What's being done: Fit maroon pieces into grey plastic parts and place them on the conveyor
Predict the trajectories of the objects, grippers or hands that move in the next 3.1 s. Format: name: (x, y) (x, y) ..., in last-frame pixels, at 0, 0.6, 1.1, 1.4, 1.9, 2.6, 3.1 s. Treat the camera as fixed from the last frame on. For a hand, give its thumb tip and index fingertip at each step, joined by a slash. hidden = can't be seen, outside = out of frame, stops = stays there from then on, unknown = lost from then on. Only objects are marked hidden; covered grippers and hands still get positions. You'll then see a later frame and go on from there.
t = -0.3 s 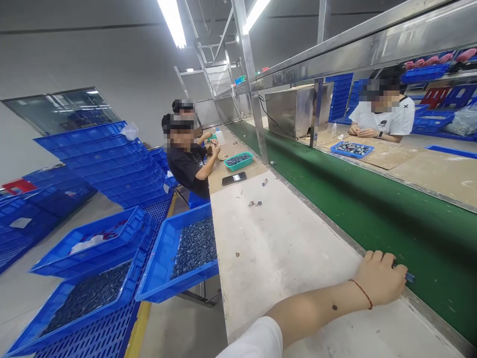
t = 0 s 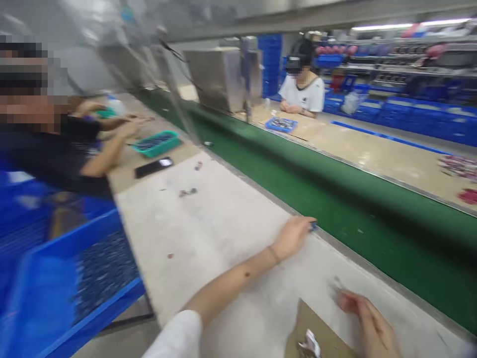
grey plastic part: (313, 227) (282, 290) (290, 314) (288, 308) (303, 311) (306, 318) (310, 333)
left hand: (311, 225)/(318, 226) (296, 288)/(296, 283) (300, 312)/(307, 312) (304, 312)/(307, 309) (321, 323)/(317, 314) (331, 344)/(322, 319) (331, 349)/(332, 342)
right hand: (357, 298)/(341, 296) outside outside outside outside outside outside

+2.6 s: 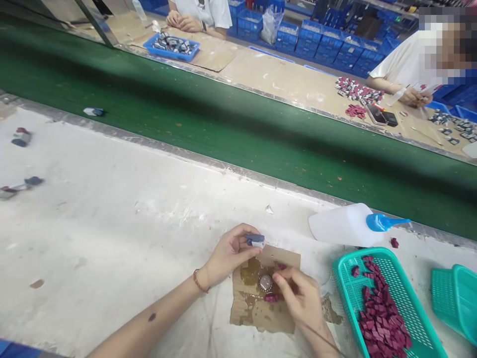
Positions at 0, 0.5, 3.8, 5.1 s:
grey plastic part: (256, 241) (256, 244) (280, 228) (347, 188)
grey plastic part: (94, 111) (94, 111) (94, 111) (268, 252)
small maroon piece: (275, 275) (286, 263) (291, 224) (345, 180)
left hand: (263, 250)/(257, 237) (265, 253)/(266, 248) (206, 171)/(212, 161) (254, 243)/(250, 237)
right hand: (275, 273)/(272, 286) (293, 256)/(290, 271) (274, 224)/(283, 211) (360, 280)/(352, 278)

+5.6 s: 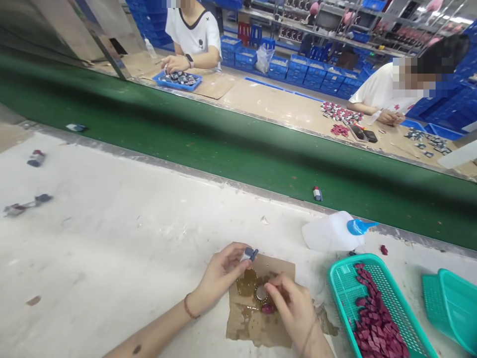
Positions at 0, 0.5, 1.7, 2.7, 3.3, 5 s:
grey plastic part: (249, 255) (246, 254) (248, 265) (249, 271) (251, 207) (287, 184)
grey plastic part: (75, 127) (75, 127) (75, 127) (75, 127) (75, 127) (210, 190)
small maroon piece: (267, 284) (252, 284) (264, 270) (259, 272) (271, 206) (298, 179)
left hand: (253, 258)/(250, 253) (251, 261)/(252, 254) (258, 282)/(262, 264) (260, 286)/(263, 272) (247, 208)/(247, 201) (205, 183)/(214, 191)
right hand: (268, 282)/(267, 296) (261, 288)/(265, 308) (275, 273)/(272, 279) (263, 280)/(259, 286) (285, 278)/(274, 274) unknown

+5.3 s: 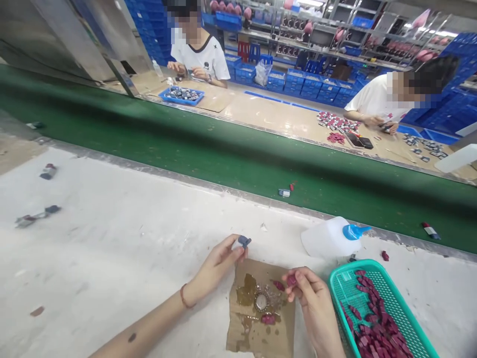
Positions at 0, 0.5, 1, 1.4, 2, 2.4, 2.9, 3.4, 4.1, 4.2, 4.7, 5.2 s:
grey plastic part: (243, 242) (239, 258) (241, 264) (240, 264) (241, 264) (241, 267) (240, 262) (245, 264) (242, 267) (244, 270) (250, 279) (251, 284)
small maroon piece: (291, 280) (272, 290) (262, 295) (273, 291) (273, 285) (255, 297) (255, 297) (254, 298) (265, 291) (266, 290) (266, 291) (262, 292)
left hand: (245, 246)/(246, 250) (244, 263)/(247, 264) (246, 269)/(255, 267) (246, 272)/(255, 268) (247, 271)/(255, 269) (246, 273)/(255, 270) (244, 269)/(255, 263) (249, 272)/(255, 266) (248, 274)/(249, 264) (250, 276)/(252, 265) (257, 294)/(258, 276) (257, 298)/(258, 281)
right hand: (293, 269)/(286, 277) (273, 278)/(274, 293) (260, 291)/(266, 311) (275, 277)/(275, 294) (272, 284)/(268, 287) (255, 297)/(254, 301) (258, 298)/(254, 303) (256, 299)/(255, 315) (270, 287)/(268, 297) (272, 286)/(270, 293) (272, 291)/(269, 296) (268, 294)/(262, 300)

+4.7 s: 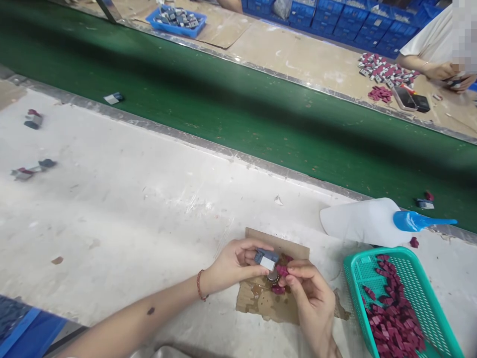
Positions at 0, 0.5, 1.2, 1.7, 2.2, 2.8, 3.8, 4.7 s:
grey plastic part: (266, 260) (266, 263) (257, 226) (257, 147) (273, 156) stops
grey plastic part: (113, 98) (113, 98) (113, 98) (113, 98) (168, 111) (202, 142) (258, 256) (263, 267)
small maroon piece: (282, 271) (277, 272) (270, 228) (267, 145) (281, 158) stops
small maroon piece: hidden hidden hidden hidden (315, 276) (272, 273) (285, 271) (279, 271)
left hand: (272, 274)/(273, 253) (271, 277)/(273, 258) (261, 233)/(260, 223) (251, 154)/(252, 141) (182, 127)/(175, 113) (205, 142)/(209, 147) (262, 261)/(264, 257) (266, 272)/(272, 269)
right hand: (290, 274)/(285, 277) (286, 277)/(278, 281) (373, 293)/(366, 286) unknown

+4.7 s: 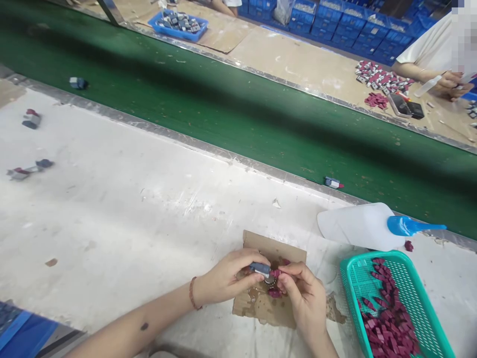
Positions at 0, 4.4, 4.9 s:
grey plastic part: (260, 270) hidden (362, 192)
small maroon piece: (276, 273) hidden (373, 196)

